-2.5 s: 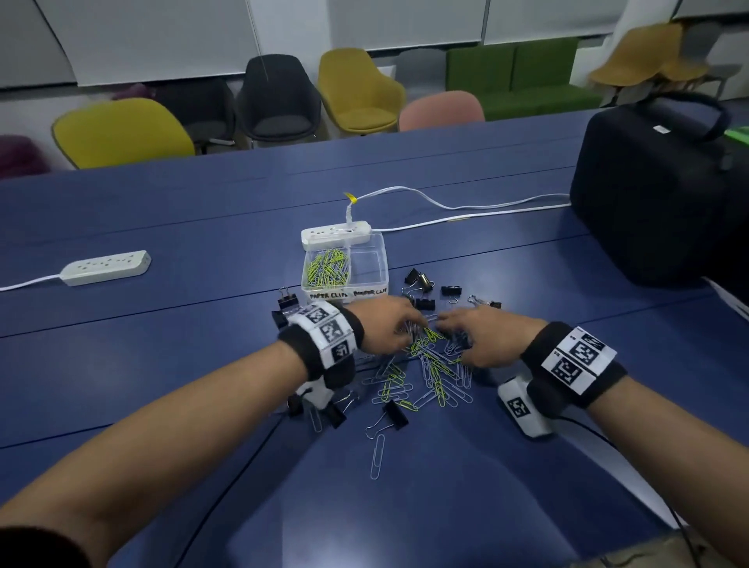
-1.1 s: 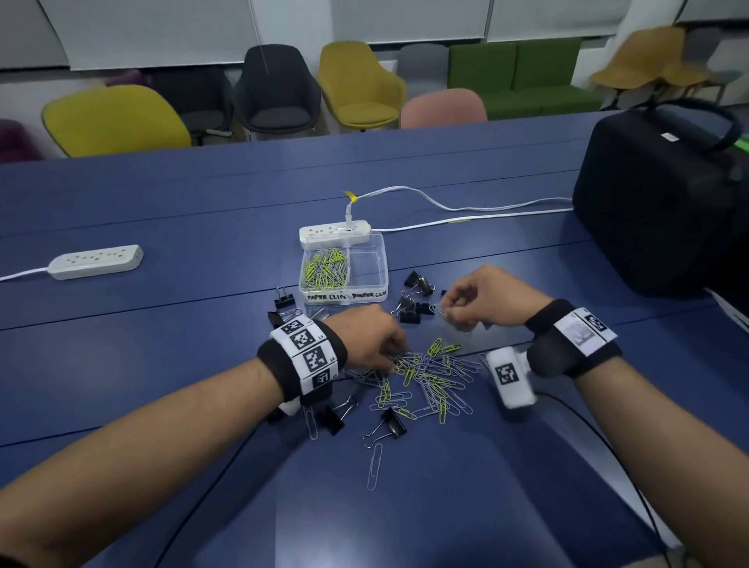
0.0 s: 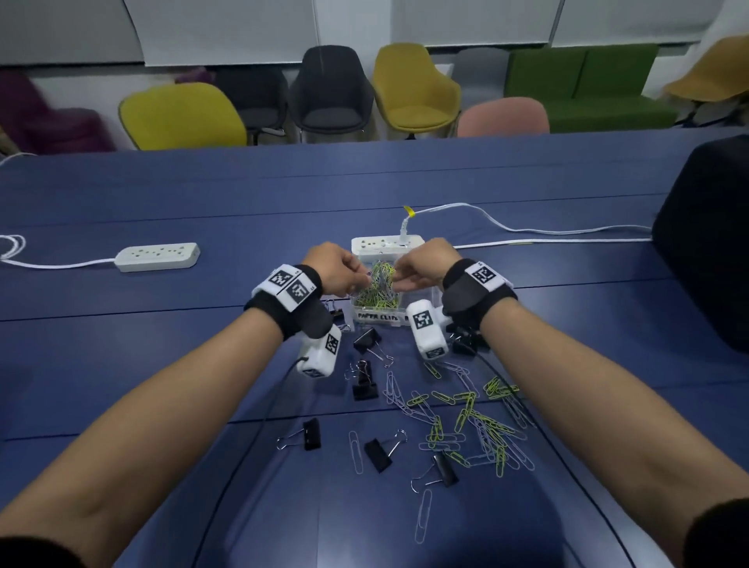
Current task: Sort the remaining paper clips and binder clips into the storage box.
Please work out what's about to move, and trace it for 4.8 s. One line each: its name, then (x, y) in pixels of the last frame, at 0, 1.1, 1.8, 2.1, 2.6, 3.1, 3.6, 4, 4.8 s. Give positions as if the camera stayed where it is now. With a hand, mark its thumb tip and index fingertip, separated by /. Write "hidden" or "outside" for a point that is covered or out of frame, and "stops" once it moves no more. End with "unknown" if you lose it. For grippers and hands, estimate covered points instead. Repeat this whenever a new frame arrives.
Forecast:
bunch of yellow and silver paper clips: (482, 427) (482, 427) (482, 413) (481, 406) (505, 398) (500, 360) (424, 268) (379, 280) hidden
left hand: (372, 281)/(364, 281) (464, 407)/(475, 388) (454, 423)/(458, 398) (463, 425)/(462, 393) (452, 405)/(447, 398) (426, 320)/(414, 316) (387, 269)/(377, 274) (368, 297)/(359, 304) (373, 383)/(380, 378)
right hand: (399, 269)/(401, 273) (555, 415)/(541, 407) (500, 428)/(485, 386) (513, 408)/(504, 398) (523, 392)/(513, 390) (510, 364)/(508, 359) (431, 272)/(432, 273) (389, 263)/(393, 262) (428, 340)/(413, 329)

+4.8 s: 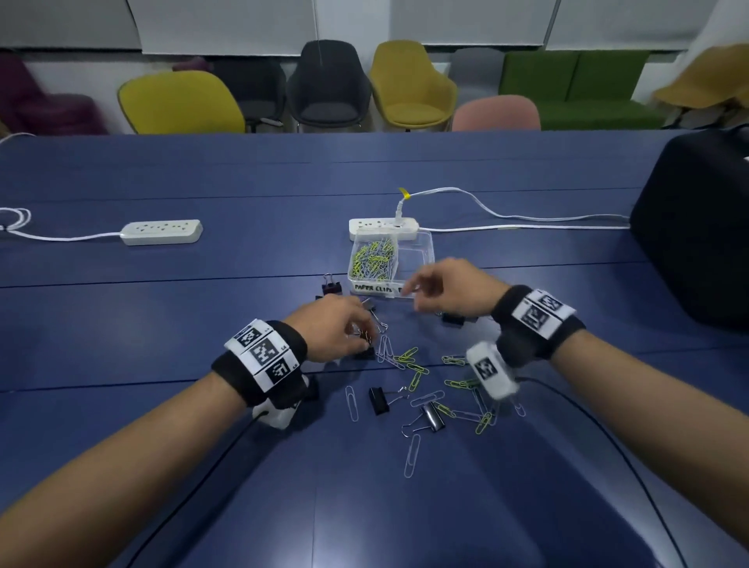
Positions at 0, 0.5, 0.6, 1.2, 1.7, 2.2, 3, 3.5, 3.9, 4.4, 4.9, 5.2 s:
black binder clip: (432, 417) (432, 417) (433, 418) (456, 331) stops
black binder clip: (378, 399) (376, 394) (376, 395) (318, 339) stops
bunch of yellow and silver paper clips: hidden hidden hidden (456, 387) (456, 387) (456, 387) (442, 372) (444, 364) (455, 339) (426, 279) (382, 246) (370, 262)
left hand: (368, 342)/(374, 339) (391, 421)/(391, 384) (390, 419)/(389, 386) (325, 352)/(325, 335) (374, 400)/(374, 388) (423, 452)/(413, 411) (402, 380)/(412, 363) (399, 365)/(405, 361) (401, 362)/(405, 360) (374, 261)/(376, 255) (358, 269)/(357, 271) (379, 338)/(376, 333)
right hand: (419, 306)/(406, 295) (456, 437)/(437, 394) (443, 442)/(421, 397) (459, 341)/(455, 311) (501, 380)/(501, 382) (484, 444)/(504, 406) (462, 384)/(454, 364) (478, 363)/(468, 363) (479, 347)/(467, 338) (447, 293)/(439, 287) (391, 238)/(400, 234) (379, 234)/(379, 242)

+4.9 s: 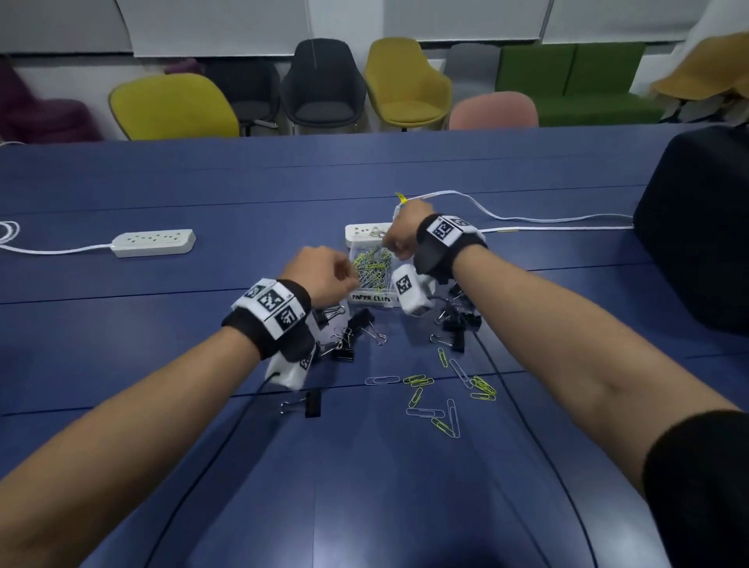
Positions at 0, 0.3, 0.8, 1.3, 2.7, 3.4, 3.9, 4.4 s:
bunch of yellow and silver paper clips: (379, 255) (368, 271) hidden hidden hidden hidden hidden hidden
small bunch of yellow paper clips: (480, 385) (480, 385) (481, 388) (458, 387) (424, 328) (383, 263) hidden hidden
left hand: (355, 280)/(354, 282) (378, 352)/(374, 347) (405, 391)/(412, 370) (457, 436)/(429, 388) (367, 267)/(368, 260) (370, 352)/(366, 351) (406, 397)/(395, 381) (398, 383)/(391, 381)
right hand: (389, 247)/(397, 243) (376, 243)/(377, 250) (499, 403)/(487, 384) (466, 398)/(445, 362) (435, 334)/(433, 337) (398, 259)/(392, 256) (453, 403)/(444, 387) (455, 406)/(454, 400)

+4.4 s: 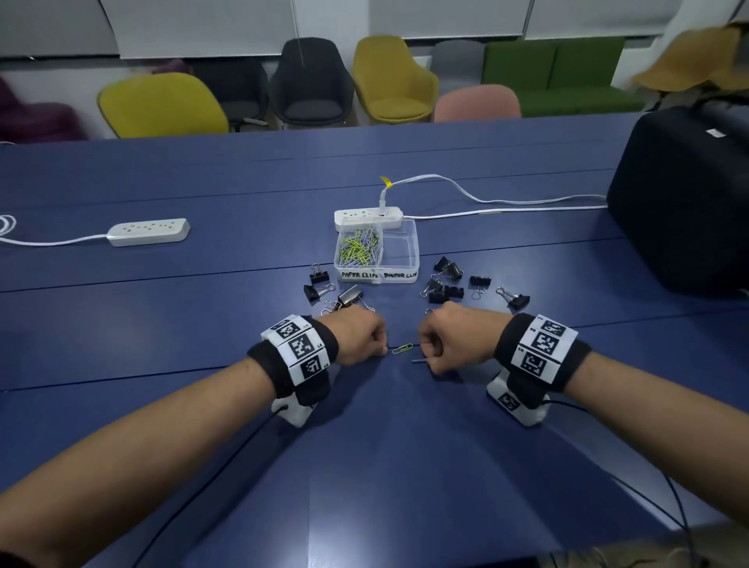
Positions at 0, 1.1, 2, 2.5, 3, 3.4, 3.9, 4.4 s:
black binder clip: (446, 311) (446, 311) (446, 311) (433, 326) (431, 329) (431, 311) hidden hidden
black binder clip: (334, 325) (334, 325) (334, 325) (356, 314) stops
left hand: (386, 347)/(379, 346) (388, 330)/(378, 333) (346, 279)/(331, 280) (352, 321)/(347, 310) (315, 255)/(339, 260) (315, 282)/(309, 300) (324, 332)/(314, 319) (347, 284)/(348, 291)
right hand: (438, 365)/(438, 360) (368, 250)/(369, 241) (438, 312)/(438, 298) (437, 331)/(435, 326) (431, 339)/(437, 330) (435, 318)/(438, 319) (419, 310)/(431, 291) (427, 292)/(430, 292)

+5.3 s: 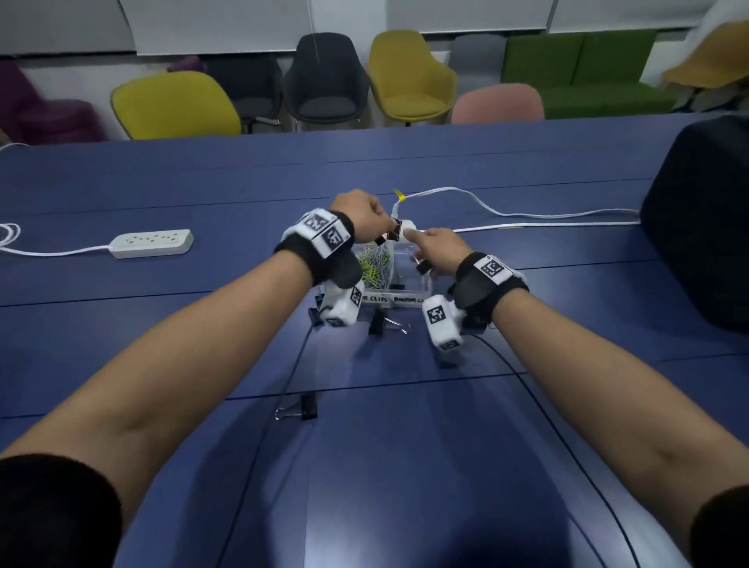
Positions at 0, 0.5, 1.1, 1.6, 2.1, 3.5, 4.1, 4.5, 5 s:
black binder clip: (308, 405) (308, 405) (308, 405) (308, 405) (308, 405) (308, 405) (308, 405) (290, 399) hidden
black binder clip: (456, 287) (456, 287) (470, 295) hidden hidden hidden hidden hidden hidden
left hand: (396, 222)/(384, 228) (427, 221)/(410, 239) (464, 289)/(479, 282) (470, 292)/(479, 295) (466, 350)/(459, 325) (416, 281)/(407, 273) (337, 360)/(324, 343) (316, 402)/(315, 390) (315, 289)/(307, 293)
right hand: (406, 232)/(412, 248) (479, 277)/(472, 268) (510, 325)/(509, 295) (517, 307)/(518, 300) (497, 317)/(499, 308) (442, 259)/(458, 268) (387, 220)/(412, 206) (373, 314)/(388, 306) (374, 337)/(390, 313)

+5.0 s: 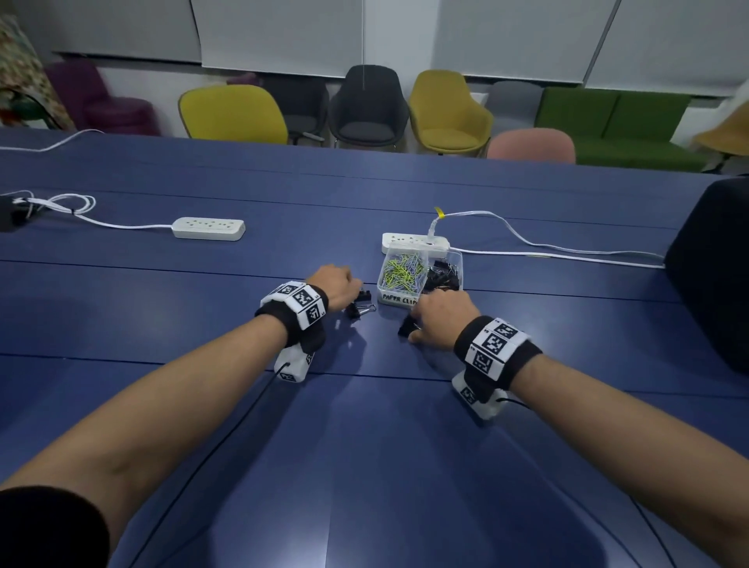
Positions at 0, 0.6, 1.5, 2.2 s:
black binder clip: (364, 295) (364, 295) hidden (386, 306)
black binder clip: (408, 328) (438, 269) hidden hidden
left hand: (357, 284)/(347, 288) (392, 275)/(370, 272) (426, 220)/(424, 232) (381, 312)/(375, 307)
right hand: (406, 334)/(422, 315) (433, 273)/(452, 282) (459, 289)/(455, 286) (451, 290)/(457, 274)

